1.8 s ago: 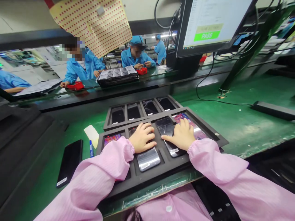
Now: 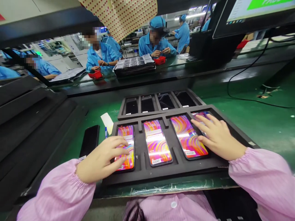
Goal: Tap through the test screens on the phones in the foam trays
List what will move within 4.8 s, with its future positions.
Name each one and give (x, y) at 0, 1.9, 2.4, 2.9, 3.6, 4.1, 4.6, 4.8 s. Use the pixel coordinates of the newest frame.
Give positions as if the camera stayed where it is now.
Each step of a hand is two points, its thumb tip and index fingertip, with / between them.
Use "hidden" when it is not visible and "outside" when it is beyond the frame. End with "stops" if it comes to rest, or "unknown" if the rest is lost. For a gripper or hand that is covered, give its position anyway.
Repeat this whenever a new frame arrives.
right hand: (196, 135)/(192, 122) (266, 155)/(229, 143) (253, 162)/(223, 152) (235, 160)/(207, 142) (183, 186)/(169, 155) (183, 181)/(166, 157) (237, 177)/(203, 151) (224, 174)/(201, 154)

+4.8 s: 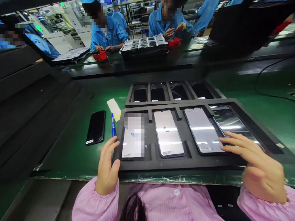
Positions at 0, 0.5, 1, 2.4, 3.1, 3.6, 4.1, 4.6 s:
left hand: (117, 158)/(118, 144) (117, 155)/(113, 143) (129, 162)/(133, 153) (129, 157)/(134, 147) (114, 159)/(113, 143) stops
right hand: (253, 176)/(219, 151) (240, 163)/(216, 143) (198, 177)/(182, 145) (249, 171)/(217, 149) (173, 186)/(166, 147) (167, 180)/(165, 146) (165, 167)/(166, 141) (172, 169)/(172, 147)

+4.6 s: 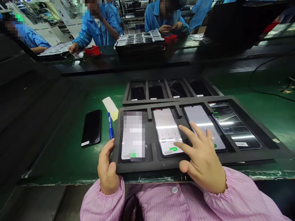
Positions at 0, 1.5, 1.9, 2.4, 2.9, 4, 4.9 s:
left hand: (112, 160)/(111, 145) (114, 163)/(112, 141) (114, 163)/(112, 140) (113, 164)/(112, 141) (114, 163)/(113, 141) (118, 161)/(112, 142) (117, 164)/(115, 146)
right hand: (177, 170)/(173, 146) (225, 163)/(205, 142) (231, 158)/(212, 140) (234, 155)/(213, 138) (229, 155)/(210, 138) (204, 181)/(184, 148) (116, 200)/(128, 154)

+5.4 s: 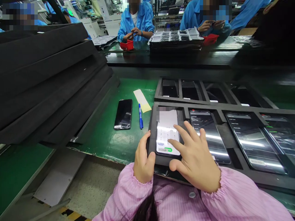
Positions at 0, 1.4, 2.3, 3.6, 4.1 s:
left hand: (152, 151)/(149, 134) (151, 150)/(148, 133) (157, 149)/(159, 136) (154, 135)/(149, 120) (159, 122)/(152, 111)
right hand: (168, 168)/(169, 143) (164, 182)/(159, 142) (236, 184)/(220, 154) outside/(260, 132) (258, 128)/(235, 122)

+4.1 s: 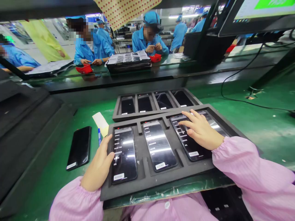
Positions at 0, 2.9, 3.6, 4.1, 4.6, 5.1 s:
black foam tray holding four phones: (173, 145) (174, 142) (157, 107) stops
left hand: (111, 150)/(109, 137) (97, 152)/(97, 138) (111, 111)/(105, 110) (121, 149)/(123, 142) (103, 145)/(99, 138) (104, 124)/(107, 125)
right hand: (183, 130)/(178, 125) (271, 126)/(240, 128) (207, 96)/(209, 102) (195, 135)/(210, 131) (196, 137)/(210, 133) (195, 138)/(209, 131)

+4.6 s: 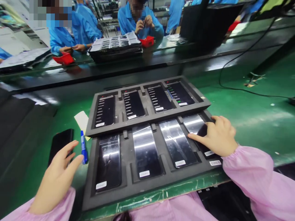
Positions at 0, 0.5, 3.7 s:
black foam tray holding four phones: (145, 103) (146, 103) (149, 109)
left hand: (82, 153)/(79, 143) (83, 128)/(87, 128) (88, 135)/(95, 127)

